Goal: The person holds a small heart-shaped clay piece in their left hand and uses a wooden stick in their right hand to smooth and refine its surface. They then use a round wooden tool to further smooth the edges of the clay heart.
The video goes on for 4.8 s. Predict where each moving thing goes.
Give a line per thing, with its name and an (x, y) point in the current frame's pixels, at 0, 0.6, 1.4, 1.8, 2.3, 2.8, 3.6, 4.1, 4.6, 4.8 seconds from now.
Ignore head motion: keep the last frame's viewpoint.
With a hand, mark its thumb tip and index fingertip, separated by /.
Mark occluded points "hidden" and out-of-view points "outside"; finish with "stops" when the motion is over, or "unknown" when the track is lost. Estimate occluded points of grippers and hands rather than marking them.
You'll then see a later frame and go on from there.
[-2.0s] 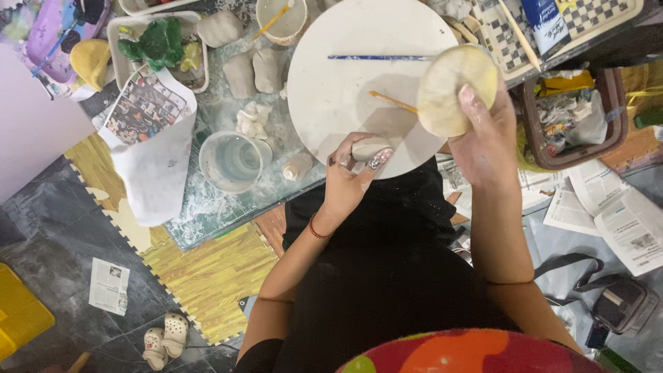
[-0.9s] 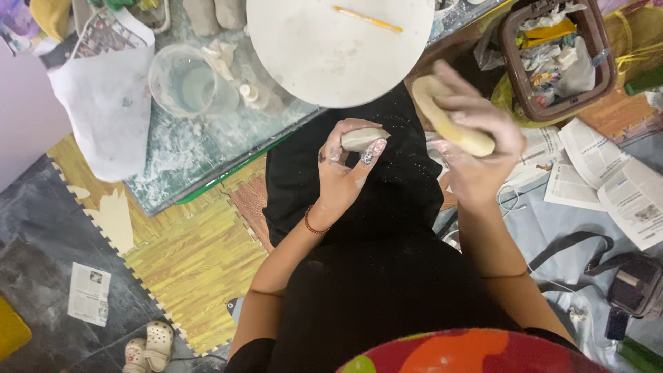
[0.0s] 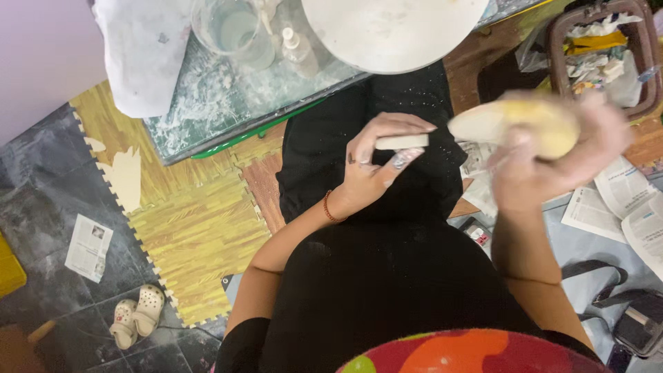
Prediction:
small gray clay heart: (402, 142) (412, 154) (419, 162) (417, 161) (421, 164) (417, 169) (407, 137) (410, 143) (407, 149) (408, 156)
round yellow sponge: (514, 126) (472, 154) (486, 155) (491, 157) (503, 139) (478, 156) (495, 127) (498, 136) (461, 157) (460, 166)
left hand: (420, 151)/(413, 131) (425, 161)/(428, 137) (422, 170)/(432, 146) (422, 170)/(429, 144) (422, 172)/(432, 150) (422, 176)/(430, 157) (413, 150)/(419, 127) (413, 156)/(420, 134) (418, 162)/(420, 138) (417, 168)/(419, 149)
right hand: (533, 123)/(596, 88) (430, 172)/(460, 143) (450, 160)/(472, 147) (451, 165)/(483, 149) (468, 142)/(494, 131) (446, 162)/(472, 141) (487, 156)/(508, 101) (518, 161)/(501, 123) (443, 191)/(451, 162) (444, 201)/(452, 169)

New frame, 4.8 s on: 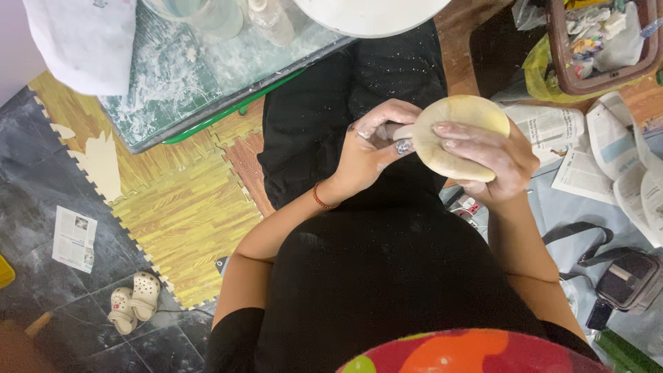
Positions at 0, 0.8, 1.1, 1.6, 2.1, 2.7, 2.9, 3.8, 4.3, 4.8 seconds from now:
small gray clay heart: (405, 132) (409, 132) (404, 133) (406, 131) (397, 133) (388, 126) (391, 131) (401, 113) (416, 128) (408, 137)
round yellow sponge: (461, 137) (484, 138) (459, 138) (477, 134) (452, 130) (425, 181) (450, 153) (543, 103) (501, 121) (472, 145)
left hand: (415, 144)/(416, 123) (416, 146)/(415, 125) (412, 146)/(412, 123) (414, 144)/(407, 125) (409, 138)/(398, 122) (404, 130)/(372, 114) (408, 134)/(379, 108) (403, 117)/(407, 103) (418, 140)/(411, 79) (413, 147)/(410, 99)
right hand: (445, 175)/(452, 141) (497, 189)/(487, 142) (438, 186)/(449, 145) (478, 170)/(481, 134) (440, 161)/(449, 129) (413, 223)/(420, 192) (429, 200)/(440, 160) (571, 141)/(562, 105) (535, 163)/(523, 116) (442, 184)/(462, 159)

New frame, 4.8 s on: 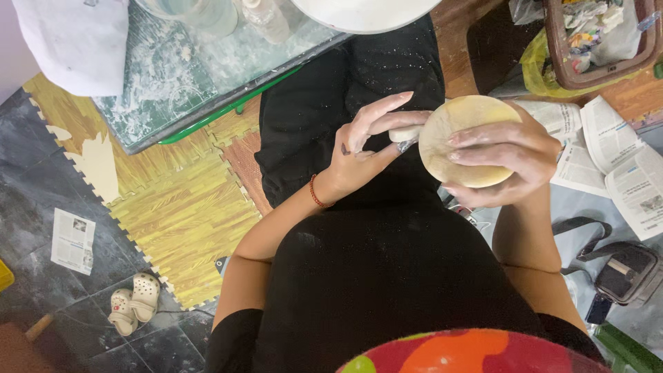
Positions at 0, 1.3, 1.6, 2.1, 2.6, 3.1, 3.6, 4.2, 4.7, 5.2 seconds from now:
small gray clay heart: (406, 134) (406, 124) (401, 133) (406, 128) (406, 129) (399, 109) (394, 99) (388, 92) (386, 86) (390, 87)
round yellow sponge: (470, 141) (505, 118) (469, 131) (497, 119) (475, 129) (475, 102) (441, 112) (435, 94) (434, 94) (424, 123)
left hand: (411, 143)/(408, 95) (409, 135)/(390, 83) (406, 138)/(388, 88) (407, 137)/(384, 88) (410, 137)/(396, 88) (403, 125)/(397, 82) (387, 96)/(397, 70) (383, 92)/(386, 67) (360, 81)/(385, 56) (352, 84)/(385, 58)
right hand: (441, 181)/(460, 156) (453, 140)/(471, 113) (419, 152)/(428, 126) (436, 149)/(459, 116) (429, 163)/(434, 120) (433, 129)/(450, 93) (398, 135)/(419, 97) (395, 122)/(417, 80) (401, 118)/(417, 84) (390, 149)/(398, 118)

